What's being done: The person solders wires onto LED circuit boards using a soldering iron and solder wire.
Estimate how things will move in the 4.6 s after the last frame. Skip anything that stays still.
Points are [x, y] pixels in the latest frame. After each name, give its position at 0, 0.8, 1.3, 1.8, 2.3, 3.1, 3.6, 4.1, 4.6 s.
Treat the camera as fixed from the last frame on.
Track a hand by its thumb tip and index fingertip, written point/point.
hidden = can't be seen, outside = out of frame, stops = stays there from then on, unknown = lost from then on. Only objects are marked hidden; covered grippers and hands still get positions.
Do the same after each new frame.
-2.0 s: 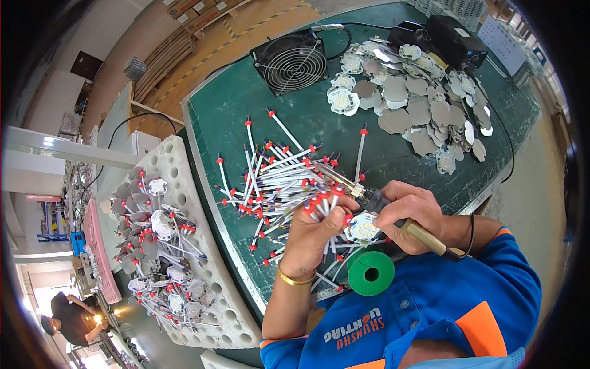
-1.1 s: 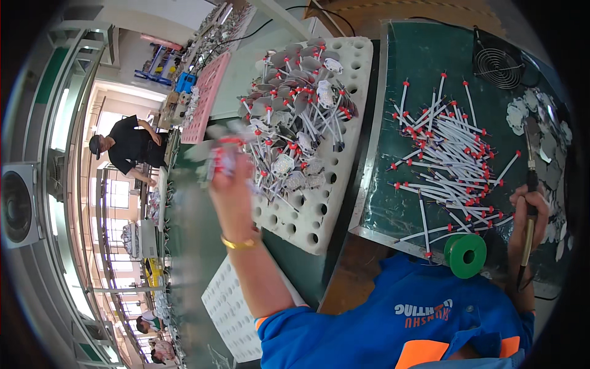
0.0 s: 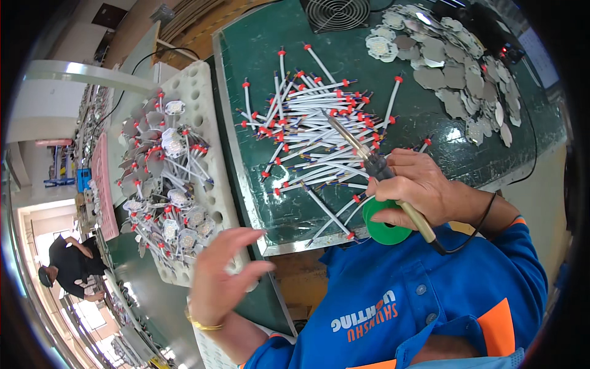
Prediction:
soldering iron: [382, 172] [417, 81] [471, 117] [487, 98] [428, 88] [433, 86] [423, 90] stops
white LED board: hidden hidden hidden hidden hidden [403, 94] [400, 106] [404, 101] [399, 98]
white cable with red ends: hidden hidden hidden hidden [372, 111] [373, 115] [373, 123] [369, 124] [379, 131]
left hand: [267, 260]/[258, 228] [382, 234]/[392, 194] [401, 148]/[406, 135] [416, 158]/[420, 149] [372, 95]/[363, 84] [376, 114]/[377, 108] [374, 124]/[376, 115] [367, 121]/[374, 116] [379, 129]/[385, 123]
right hand: [380, 215]/[386, 192] [394, 114]/[408, 95] [459, 135]/[469, 129] [470, 112]/[485, 94] [423, 118]/[426, 94] [407, 100]/[423, 85] [403, 110]/[418, 91] [403, 114]/[414, 93] [402, 116]/[418, 91]

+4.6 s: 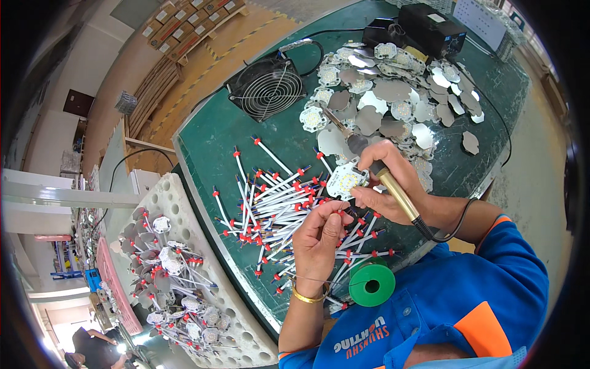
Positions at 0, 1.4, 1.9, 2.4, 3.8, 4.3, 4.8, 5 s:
soldering iron: [371, 161] [367, 165] [350, 180] [337, 180] [420, 252] [394, 260] [390, 256] [381, 245]
white LED board: [347, 181] [347, 181] [334, 200] [326, 205] [269, 228] [271, 237] [272, 236] [270, 221]
white cable with red ends: [339, 214] [333, 214] [324, 222] [320, 225] [279, 255] [279, 261] [279, 260] [274, 251]
left hand: [338, 214]/[343, 203] [337, 213]/[334, 208] [330, 219]/[328, 216] [329, 219]/[324, 224] [281, 252]/[281, 252] [284, 262]/[282, 261] [284, 260]/[283, 258] [280, 247]/[282, 242]
right hand: [356, 195]/[363, 166] [357, 189]/[362, 170] [350, 205]/[344, 184] [344, 209]/[332, 188] [447, 296]/[430, 277] [407, 264]/[399, 286] [402, 258]/[395, 276] [390, 242]/[383, 258]

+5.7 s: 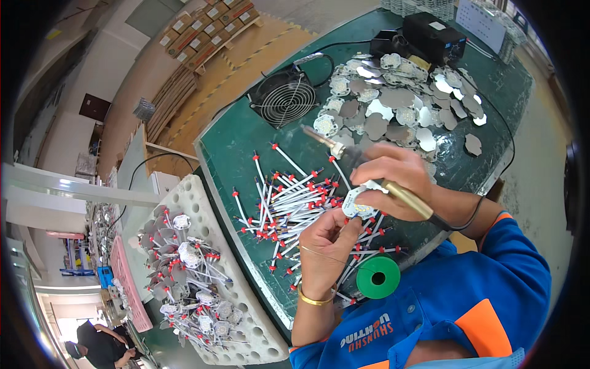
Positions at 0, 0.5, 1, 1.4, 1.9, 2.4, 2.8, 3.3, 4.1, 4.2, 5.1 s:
soldering iron: [369, 171] [372, 181] [372, 189] [396, 191] [406, 245] [398, 243] [390, 230] [412, 244] [381, 227] [383, 224] [370, 181]
white LED board: [362, 200] [351, 194] [350, 199] [332, 214] [335, 231] [331, 227] [328, 214] [341, 234] [326, 211] [329, 208] [358, 201]
white cable with red ends: [318, 220] [336, 208] [336, 208] [310, 229] [302, 257] [300, 254] [303, 256] [307, 258] hidden hidden [343, 210]
left hand: [358, 219]/[359, 220] [337, 214]/[334, 196] [336, 210]/[337, 197] [316, 228]/[311, 214] [313, 248]/[312, 232] [311, 248]/[308, 233] [308, 230]/[309, 220] [320, 251]/[317, 237] [306, 228]/[310, 218] [306, 223]/[313, 215] [347, 216]/[338, 207]
right hand: [360, 198]/[360, 181] [362, 195]/[370, 191] [360, 204]/[370, 200] [396, 234]/[392, 212] [419, 261]/[415, 266] [408, 250]/[401, 265] [396, 234]/[389, 248] [424, 251]/[423, 263] [392, 227]/[383, 239] [392, 226]/[387, 235] [365, 197]/[371, 192]

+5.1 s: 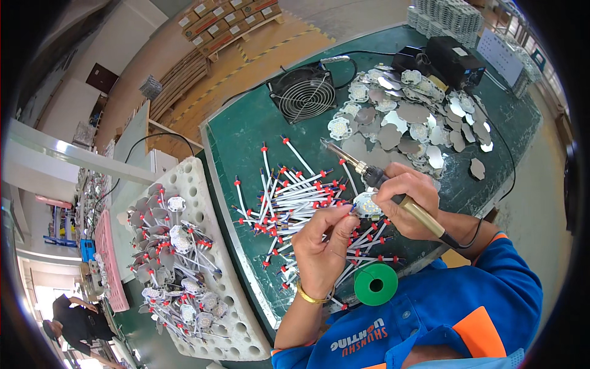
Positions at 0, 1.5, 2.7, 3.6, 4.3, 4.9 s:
soldering iron: [383, 185] [383, 179] [392, 183] [398, 154] [392, 169] [393, 166]
white LED board: [369, 204] hidden hidden [301, 222] [307, 223] [307, 236]
white cable with red ends: [351, 211] [307, 197] hidden [322, 228] [328, 230] [330, 232]
white LED board: hidden [380, 193] [374, 200] [371, 171] [365, 186] [368, 186]
left hand: [355, 218]/[347, 208] [328, 180]/[333, 170] [332, 197]/[335, 190] [353, 211]/[352, 199] [359, 214]/[362, 205] [360, 214]/[354, 209]
right hand: [376, 201]/[384, 196] [387, 202]/[385, 191] [375, 207]/[382, 190] [381, 180]/[390, 162] [374, 192]/[385, 172] [378, 194]/[388, 173]

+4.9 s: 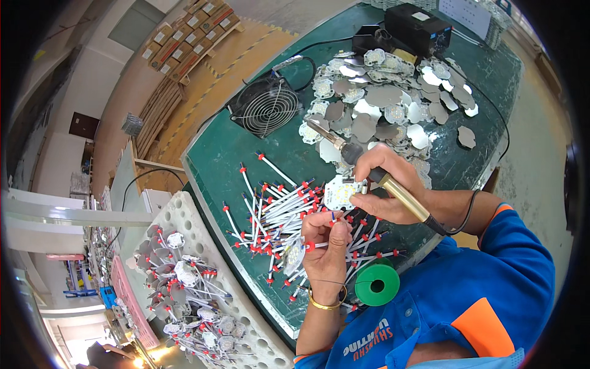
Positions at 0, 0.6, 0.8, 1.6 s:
soldering iron: [366, 166] [363, 180] [364, 182] [408, 261]
white LED board: [294, 255] [294, 252] [294, 247] [258, 303]
white cable with red ends: [316, 245] [320, 246] [319, 247] [288, 297]
white LED board: [343, 193] [341, 204] [342, 205] [304, 244]
white cable with red ends: [334, 224] [338, 223] [336, 225] [303, 265]
left hand: [343, 222]/[337, 216] [345, 221]/[337, 221] [342, 221]/[334, 221] [304, 264]/[298, 262]
right hand: [356, 199]/[361, 175] [355, 213]/[358, 191] [355, 213]/[358, 194] [419, 272]/[412, 284]

